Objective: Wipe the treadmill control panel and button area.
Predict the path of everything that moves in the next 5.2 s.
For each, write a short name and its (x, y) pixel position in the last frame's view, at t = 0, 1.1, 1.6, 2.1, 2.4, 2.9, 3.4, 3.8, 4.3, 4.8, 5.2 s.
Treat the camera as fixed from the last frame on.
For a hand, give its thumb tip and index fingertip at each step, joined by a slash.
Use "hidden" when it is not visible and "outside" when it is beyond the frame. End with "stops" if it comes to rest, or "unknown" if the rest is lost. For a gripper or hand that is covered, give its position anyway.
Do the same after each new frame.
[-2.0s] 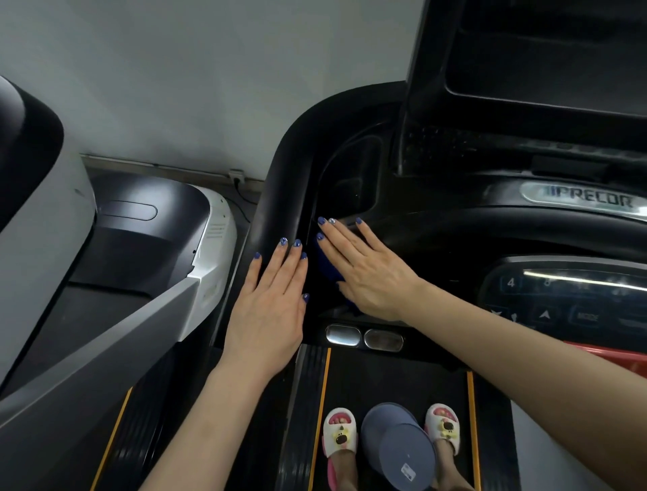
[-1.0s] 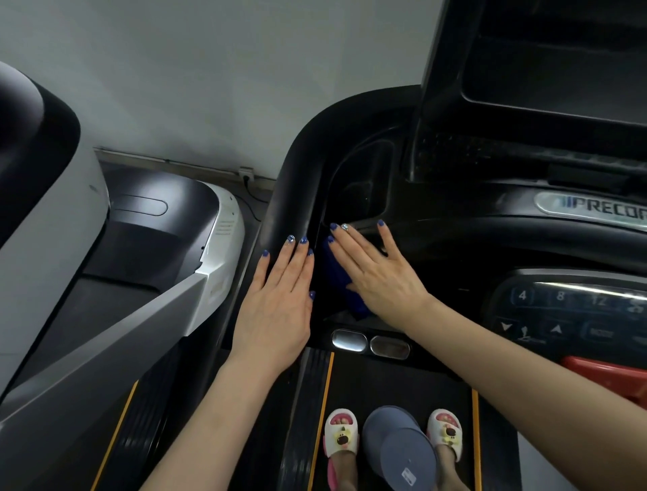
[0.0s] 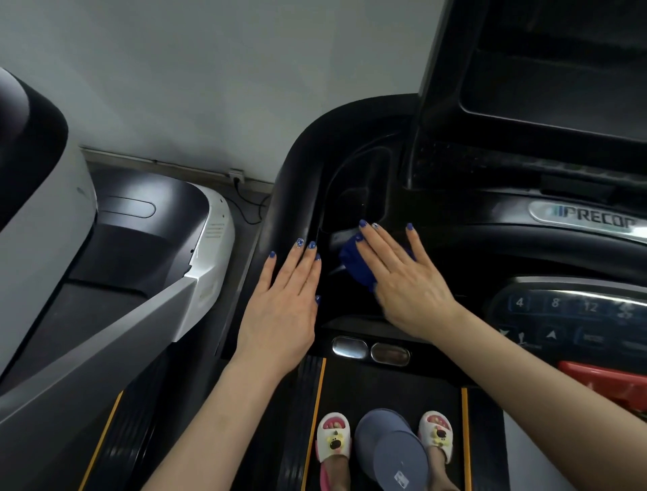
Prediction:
blue cleaning cloth: (360, 263) (398, 228) (406, 251) (416, 245) (440, 238) (457, 250) (511, 251) (542, 251) (612, 259) (627, 265) outside
left hand: (314, 292)/(312, 256) (344, 296)/(343, 260) (343, 300)/(348, 259) (347, 294)/(353, 255) (382, 300)/(392, 256) (400, 294)/(401, 253) (418, 294)/(417, 251) (431, 291)/(418, 251) (527, 272)/(509, 231) (633, 306)/(609, 257) outside
right hand: (378, 280)/(362, 234) (402, 241)/(418, 192) (410, 274)/(407, 203) (429, 254)/(400, 213) (460, 248)/(426, 214) (472, 253)/(443, 249) (534, 241)/(491, 242) (562, 253)/(519, 245) (642, 260)/(594, 254) outside/(617, 259) outside

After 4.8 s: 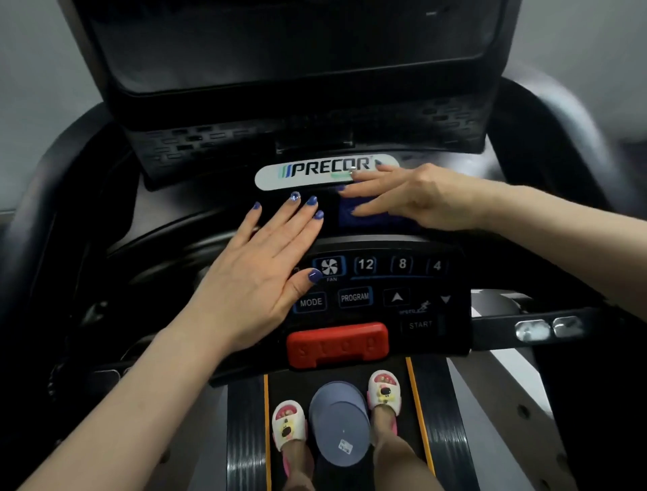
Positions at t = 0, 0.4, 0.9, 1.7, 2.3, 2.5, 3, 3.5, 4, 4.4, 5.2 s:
blue cleaning cloth: (362, 210) (403, 213) (435, 225) (497, 235) (533, 236) (541, 233) (413, 305) (224, 296) (220, 301) (212, 323) (212, 303)
left hand: (317, 263)/(314, 213) (364, 265)/(359, 213) (407, 266)/(401, 213) (404, 272)/(397, 212) (406, 274)/(400, 213) (383, 280)/(383, 217) (227, 319)/(224, 251) (190, 333)/(193, 271) (191, 332)/(188, 282) stops
right hand: (384, 210)/(351, 206) (432, 218)/(403, 199) (471, 261)/(443, 220) (536, 268)/(501, 222) (553, 243)/(547, 226) (571, 237)/(556, 221) (433, 320)/(423, 284) (240, 310)/(230, 265) (222, 311)/(220, 295) (207, 327)/(217, 314) (208, 298)/(214, 292)

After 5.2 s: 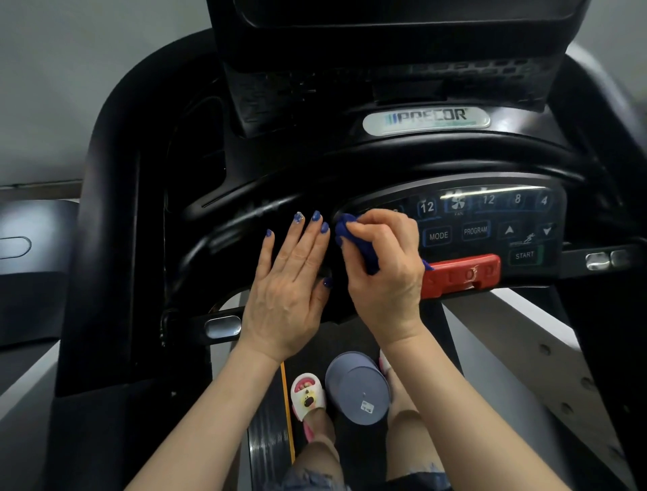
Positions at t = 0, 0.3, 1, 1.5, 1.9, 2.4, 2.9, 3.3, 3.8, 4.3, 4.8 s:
blue cleaning cloth: (356, 237) (353, 230) (349, 224) (349, 258) (356, 285) (356, 290) (373, 301) (369, 282) (370, 269) (361, 237) (362, 223)
left hand: (324, 270)/(318, 225) (322, 269)/(319, 225) (315, 270)/(315, 226) (318, 273)/(319, 227) (320, 272)/(320, 227) (323, 273)/(320, 227) (333, 276)/(320, 227) stops
right hand: (352, 232)/(357, 226) (349, 227)/(356, 219) (348, 221)/(351, 214) (350, 260)/(353, 251) (351, 284)/(363, 274) (354, 290)/(362, 284) (372, 301)/(376, 295) (368, 283)/(373, 279) (370, 268)/(374, 267) (363, 235)/(367, 237) (364, 220)/(368, 221)

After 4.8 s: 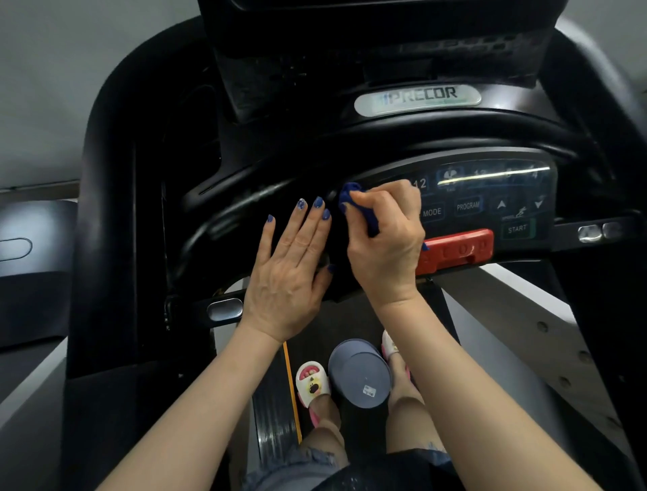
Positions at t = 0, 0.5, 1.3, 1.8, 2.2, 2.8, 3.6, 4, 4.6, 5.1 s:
blue cleaning cloth: (356, 201) (374, 195) (386, 192) (378, 233) (377, 261) (386, 259) (396, 230) (385, 208) (372, 194) (382, 186)
left hand: (328, 255)/(319, 209) (343, 241)/(334, 196) (342, 242)/(331, 196) (341, 243)/(331, 198) (342, 243)/(330, 197) (342, 242)/(330, 197) (342, 244)/(331, 198) (342, 243)/(331, 198) (342, 243)/(330, 199) (342, 242)/(335, 196)
right hand: (359, 198)/(362, 199) (374, 193)/(379, 191) (385, 189)/(388, 192) (380, 233)/(382, 236) (379, 264)/(380, 263) (391, 260)/(391, 262) (399, 229)/(405, 226) (385, 208)/(392, 204) (379, 190)/(379, 187) (384, 187)/(385, 180)

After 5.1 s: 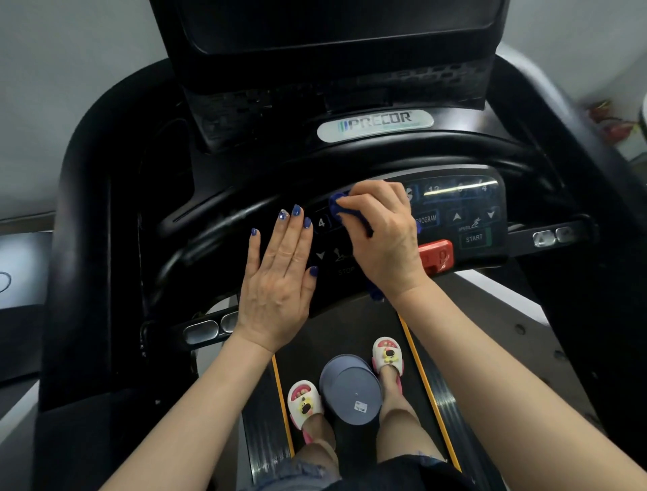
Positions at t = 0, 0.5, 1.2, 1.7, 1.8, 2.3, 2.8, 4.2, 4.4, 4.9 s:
blue cleaning cloth: (343, 206) (348, 207) (364, 206) (364, 226) (367, 233) (371, 249) (381, 234) (365, 194) (374, 192) (379, 193)
left hand: (309, 260)/(300, 217) (315, 259)/(308, 217) (314, 258)/(307, 217) (313, 258)/(305, 217) (314, 258)/(306, 217) (312, 259)/(307, 217) (332, 257)/(330, 211) (332, 255)/(327, 213) (333, 255)/(328, 213) (348, 248)/(342, 208)
right hand: (345, 206)/(345, 200) (356, 202)/(358, 200) (371, 204)/(373, 205) (371, 225)/(371, 225) (377, 230)/(375, 229) (378, 249)/(376, 251) (390, 230)/(390, 226) (370, 190)/(372, 190) (377, 190)/(380, 189) (381, 194)/(384, 192)

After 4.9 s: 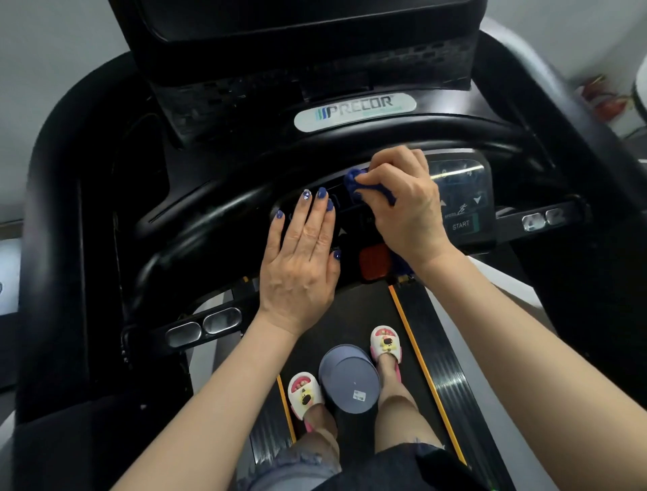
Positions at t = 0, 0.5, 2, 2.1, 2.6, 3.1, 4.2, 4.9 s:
blue cleaning cloth: (359, 183) (371, 207) (388, 218) (386, 213) (388, 198) (381, 182) (384, 175) (398, 196)
left hand: (329, 242)/(322, 200) (329, 243)/(323, 200) (341, 220)/(329, 174) (341, 221)/(332, 176) (342, 225)/(333, 182) (345, 227)/(335, 183) (351, 227)/(344, 183) (352, 228)/(344, 182)
right hand: (361, 183)/(365, 182) (377, 207)/(380, 207) (393, 219)/(398, 207) (388, 215)/(395, 204) (391, 202)/(397, 194) (387, 180)/(391, 175) (391, 174)/(393, 167) (405, 193)/(406, 190)

